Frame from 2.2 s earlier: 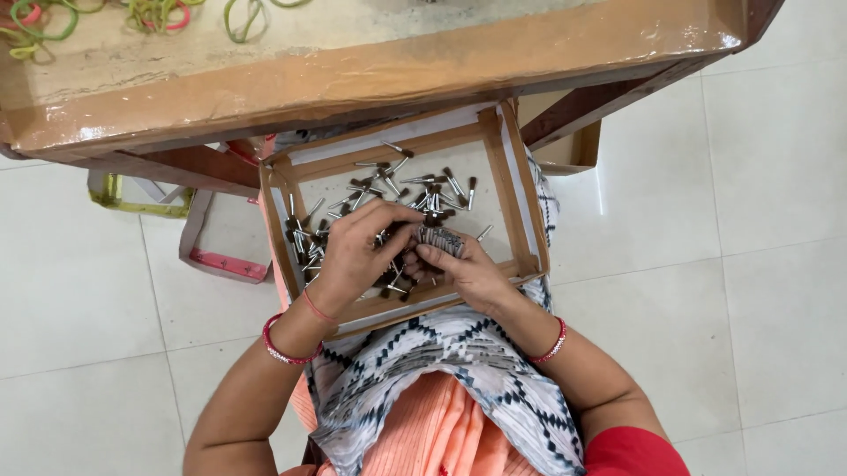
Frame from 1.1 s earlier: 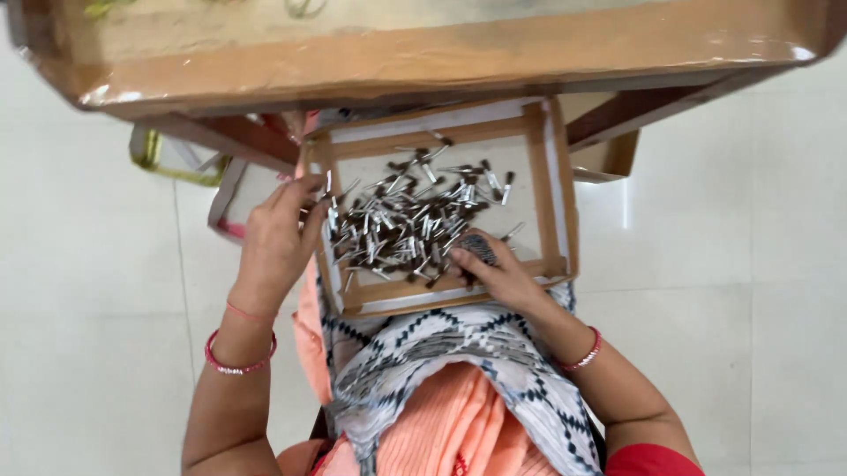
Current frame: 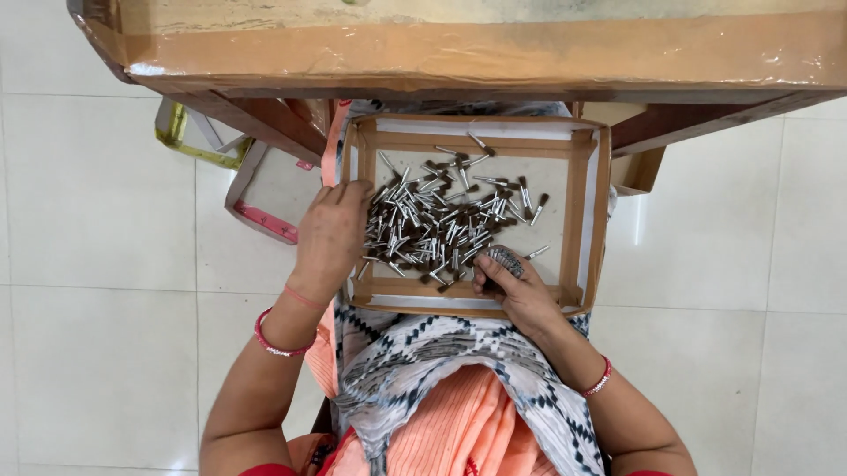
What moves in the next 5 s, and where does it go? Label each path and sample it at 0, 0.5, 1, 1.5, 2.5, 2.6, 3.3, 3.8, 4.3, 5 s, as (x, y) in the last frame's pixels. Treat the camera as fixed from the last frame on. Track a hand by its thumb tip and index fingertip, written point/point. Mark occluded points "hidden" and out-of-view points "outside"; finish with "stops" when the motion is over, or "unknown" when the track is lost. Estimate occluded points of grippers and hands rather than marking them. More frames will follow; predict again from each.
bundle of small brush heads with silver ferrules: (500, 264) (471, 260) (485, 247) (488, 252) (485, 231) (483, 233) (479, 240) (495, 252) (512, 240) (504, 245)
left hand: (362, 201)/(365, 186) (408, 219)/(412, 196) (399, 242)/(381, 226) (400, 255)/(412, 227) (439, 247)/(439, 232) (442, 237)/(442, 217) (463, 273)/(492, 218) (469, 288)/(494, 236) (429, 191)/(435, 172) (414, 229)/(422, 208)
right hand: (486, 258)/(479, 266) (466, 246)/(449, 253) (471, 243)/(464, 240) (471, 249)/(463, 244) (471, 234)/(464, 221) (469, 235)/(462, 223) (465, 239)/(454, 229) (473, 249)/(466, 235) (499, 236)/(490, 236) (488, 248)/(482, 234)

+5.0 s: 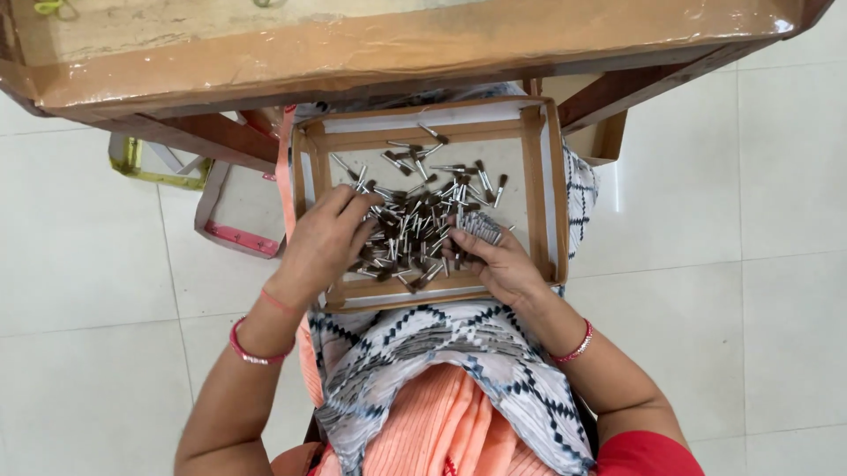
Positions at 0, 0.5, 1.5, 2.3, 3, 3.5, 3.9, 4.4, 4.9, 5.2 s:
bundle of small brush heads with silver ferrules: (476, 230) (465, 236) (471, 207) (465, 223) (484, 229) (448, 242) (467, 227) (457, 236) (468, 212) (470, 209)
left hand: (379, 227)/(384, 204) (389, 224)/(393, 208) (428, 225)/(422, 197) (448, 267)/(469, 201) (354, 189)/(350, 176) (386, 213)/(386, 195) (396, 232)/(401, 206) (410, 231)/(419, 210) (413, 239)/(414, 227) (436, 229)/(439, 207)
right hand: (460, 235)/(454, 222) (451, 238)/(443, 231) (462, 205)/(448, 197) (452, 225)/(443, 209) (463, 229)/(459, 228) (435, 235)/(424, 238) (450, 230)/(445, 223) (447, 229)/(435, 229) (453, 218)/(445, 206) (460, 213)/(452, 205)

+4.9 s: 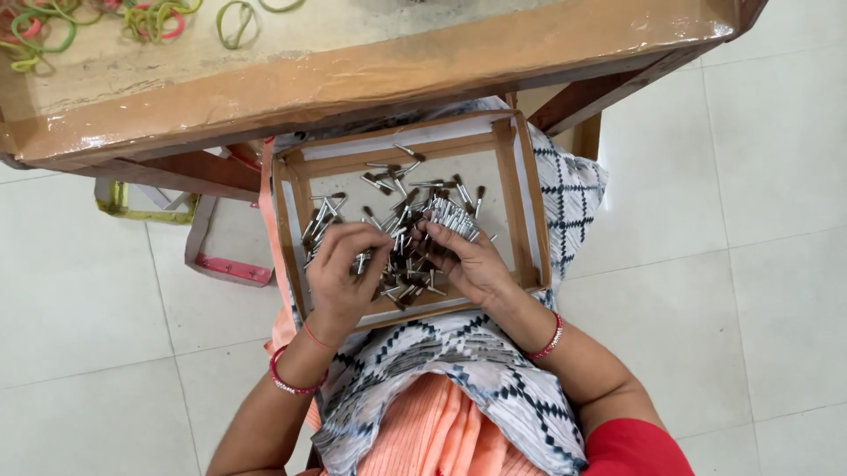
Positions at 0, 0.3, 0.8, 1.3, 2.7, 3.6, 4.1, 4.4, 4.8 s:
bundle of small brush heads with silver ferrules: (450, 221) (452, 218) (452, 216) (440, 235) (484, 229) (450, 228) (456, 236) (452, 227) (463, 223)
left hand: (395, 250)/(394, 239) (417, 239)/(417, 218) (402, 243)/(398, 231) (432, 286)/(428, 203) (414, 221)/(399, 190) (428, 272)/(445, 253) (438, 237)/(440, 215) (439, 226)/(443, 199) (401, 229)/(419, 217)
right hand: (436, 228)/(428, 217) (442, 222)/(435, 215) (441, 223)/(429, 219) (427, 247)/(421, 229) (465, 227)/(463, 224) (442, 232)/(432, 229) (442, 242)/(436, 229) (442, 234)/(437, 217) (447, 228)/(439, 216)

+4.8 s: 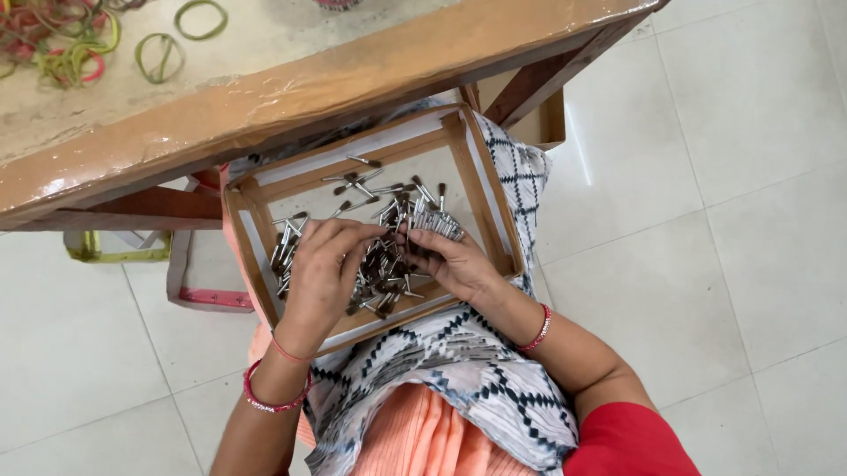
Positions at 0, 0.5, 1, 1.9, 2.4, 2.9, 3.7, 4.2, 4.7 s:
bundle of small brush heads with silver ferrules: (434, 226) (419, 241) (429, 247) (465, 229) (436, 232) (441, 239) (437, 235) (437, 256) (444, 232)
left hand: (366, 243)/(382, 228) (405, 267)/(400, 196) (416, 271)/(413, 222) (415, 204)/(402, 180) (421, 276)/(434, 259) (412, 250)/(418, 229) (429, 287)/(418, 221) (432, 284)/(437, 233) (370, 202)/(371, 183)
right hand: (418, 234)/(410, 223) (405, 254)/(397, 235) (416, 258)/(407, 249) (449, 233)/(445, 228) (428, 234)/(419, 236) (416, 255)/(417, 237) (423, 243)/(416, 229) (420, 267)/(410, 249) (426, 237)/(421, 226)

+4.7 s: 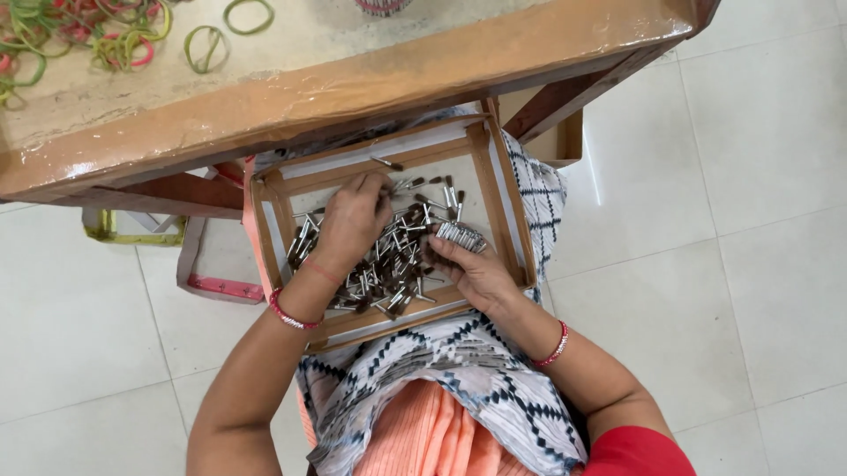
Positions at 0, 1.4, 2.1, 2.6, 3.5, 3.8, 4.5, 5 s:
bundle of small brush heads with silver ferrules: (458, 238) (482, 229) (481, 227) (469, 225) (459, 243) (466, 261) (474, 231) (488, 223)
left hand: (387, 204)/(390, 185) (432, 181)/(430, 163) (416, 209)/(426, 192) (440, 238)/(436, 212) (452, 282)/(462, 209) (452, 292)/(476, 245) (370, 194)/(380, 175) (424, 229)/(416, 213)
right hand: (440, 242)/(435, 231) (466, 231)/(462, 225) (463, 229)/(462, 223) (453, 223)/(449, 214) (440, 255)/(435, 234) (438, 268)/(428, 244) (459, 235)/(453, 231) (471, 226)/(468, 220)

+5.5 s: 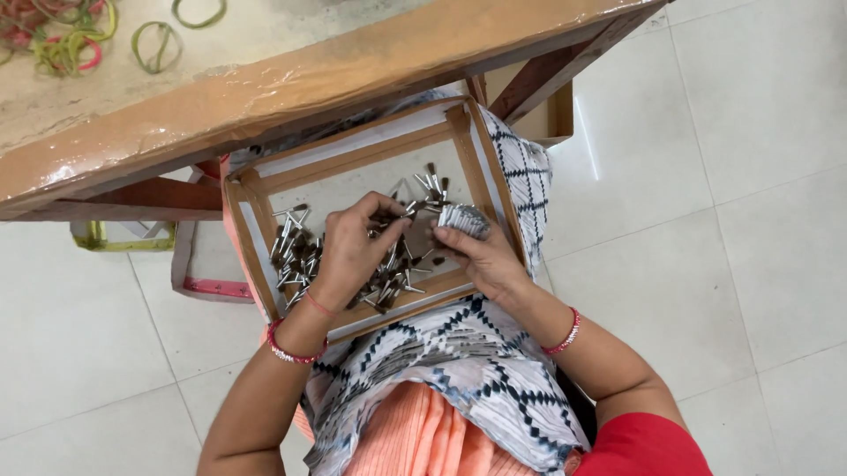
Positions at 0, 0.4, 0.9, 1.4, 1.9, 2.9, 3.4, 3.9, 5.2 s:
bundle of small brush heads with silver ferrules: (462, 222) (456, 205) (433, 221) (458, 216) (440, 229) (434, 230) (447, 241) (446, 231) (405, 241)
left hand: (406, 223)/(399, 208) (404, 235)/(399, 211) (405, 268)/(419, 249) (379, 242)/(394, 230) (409, 243)/(420, 226) (427, 272)/(436, 204) (436, 284)/(457, 228) (310, 248)/(293, 231) (359, 256)/(355, 245)
right hand: (445, 229)/(443, 216) (438, 206)/(434, 199) (428, 226)/(420, 223) (433, 222)/(430, 213) (416, 246)/(411, 226) (420, 239)/(413, 222) (426, 250)/(419, 223) (421, 242)/(423, 226) (385, 259)/(383, 235)

